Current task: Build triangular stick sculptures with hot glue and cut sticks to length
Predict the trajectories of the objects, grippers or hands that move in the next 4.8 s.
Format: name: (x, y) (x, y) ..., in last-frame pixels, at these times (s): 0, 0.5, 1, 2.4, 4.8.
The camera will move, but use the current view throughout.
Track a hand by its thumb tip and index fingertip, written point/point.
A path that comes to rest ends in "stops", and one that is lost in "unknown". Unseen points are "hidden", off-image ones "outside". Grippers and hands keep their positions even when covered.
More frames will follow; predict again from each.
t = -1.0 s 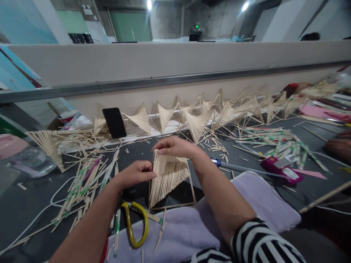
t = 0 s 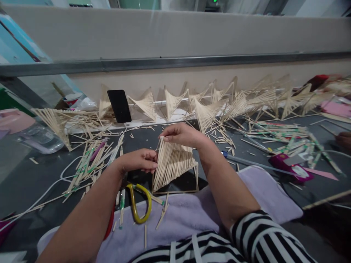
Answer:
scissors with red and yellow handles: (123, 197) (123, 197) (123, 197) (123, 197) (150, 188)
short wooden stick: (159, 149) (159, 148) (159, 148) (133, 136) (4, 129)
left hand: (158, 167)/(157, 167) (157, 169)/(157, 166) (163, 162)/(155, 163) (136, 153)/(143, 134) (24, 130)/(21, 126)
right hand: (164, 140)/(160, 139) (164, 140)/(161, 139) (168, 143)/(158, 138) (190, 136)/(178, 136) (168, 192)/(165, 172)

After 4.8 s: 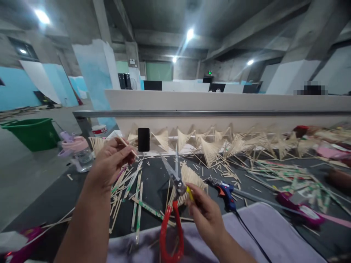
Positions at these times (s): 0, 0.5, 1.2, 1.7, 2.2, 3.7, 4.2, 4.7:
scissors with red and yellow handles: (179, 191) (204, 208) (203, 211) (202, 211) (200, 210) (200, 213) (201, 212) (189, 217)
short wooden stick: (127, 146) (159, 155) (171, 162) (177, 167) (177, 168) (176, 169) (177, 169) (159, 157)
left hand: (134, 147)/(131, 145) (162, 156)/(161, 154) (174, 162)/(174, 163) (180, 166)/(179, 167) (180, 167)/(178, 168) (180, 169)/(178, 171) (180, 169)/(178, 170) (165, 160)/(164, 160)
right hand: (189, 202)/(186, 186) (239, 233)/(187, 212) (205, 224)/(195, 216) (203, 220)/(196, 214) (201, 219)/(196, 215) (201, 218)/(196, 216) (201, 218)/(197, 216) (188, 227)/(187, 222)

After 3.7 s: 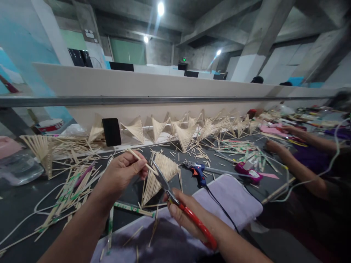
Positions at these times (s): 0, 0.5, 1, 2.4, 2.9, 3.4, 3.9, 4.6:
scissors with red and yellow handles: (174, 199) (175, 198) (165, 205) (124, 217) stops
short wooden stick: (143, 162) (145, 162) (120, 153) hidden hidden (158, 186) (147, 159) (150, 164)
left hand: (148, 161)/(146, 164) (149, 162)/(147, 163) (128, 154)/(127, 154) unknown
right hand: (172, 207)/(168, 205) (172, 207)/(169, 205) (161, 218)/(161, 213) (162, 199)/(154, 208) unknown

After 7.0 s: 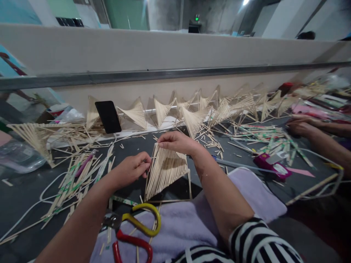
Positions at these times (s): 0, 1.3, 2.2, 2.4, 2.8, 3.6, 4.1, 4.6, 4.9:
left hand: (150, 164)/(151, 166) (155, 163)/(153, 169) (154, 166)/(155, 167) (153, 167)/(154, 167) (154, 171)/(153, 168) (154, 175)/(152, 169) (155, 175)/(154, 170) (155, 166)/(154, 170) (153, 169)/(153, 170)

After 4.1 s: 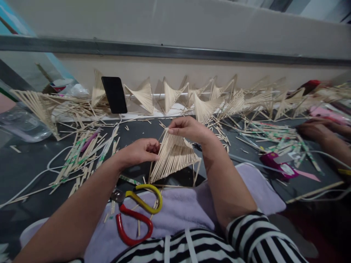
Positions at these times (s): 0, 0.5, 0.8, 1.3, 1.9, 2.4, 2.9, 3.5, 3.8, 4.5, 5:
scissors with red and yellow handles: (121, 199) (121, 199) (121, 199) (121, 199) (121, 199) (121, 199) (121, 199) (121, 199) (121, 199) (117, 205) (196, 208)
short wooden stick: (163, 140) (162, 140) (162, 140) (162, 141) (163, 140) (163, 139) (162, 139) (156, 144) (144, 142) (139, 140) (125, 137)
left hand: (161, 159)/(159, 154) (161, 150)/(160, 154) (159, 153)/(159, 154) (160, 153)/(160, 153) (160, 153)/(159, 152) (162, 153)/(160, 153) (162, 154)/(160, 155) (152, 158)/(151, 156) (138, 156)/(141, 152) (129, 153)/(135, 150) (122, 148)/(131, 143)
right hand: (169, 132)/(169, 133) (169, 132)/(169, 132) (169, 132)/(169, 133) (169, 132)/(169, 132) (170, 132)/(169, 133) (170, 131)/(169, 133) (188, 120)/(182, 108) (219, 185)/(212, 178) (182, 208)/(172, 203) (133, 233)/(125, 198) (199, 249)/(187, 217)

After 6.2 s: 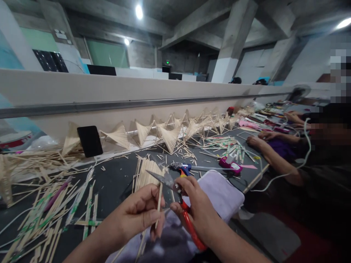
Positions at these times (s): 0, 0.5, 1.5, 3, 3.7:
scissors with red and yellow handles: (179, 191) (155, 208) (104, 246) stops
short wooden stick: (160, 201) (154, 202) (135, 192) (128, 169) (138, 163)
left hand: (160, 212)/(162, 208) (151, 219)/(154, 216) (127, 208)/(133, 209) (121, 184)/(125, 183) (135, 171)/(135, 170)

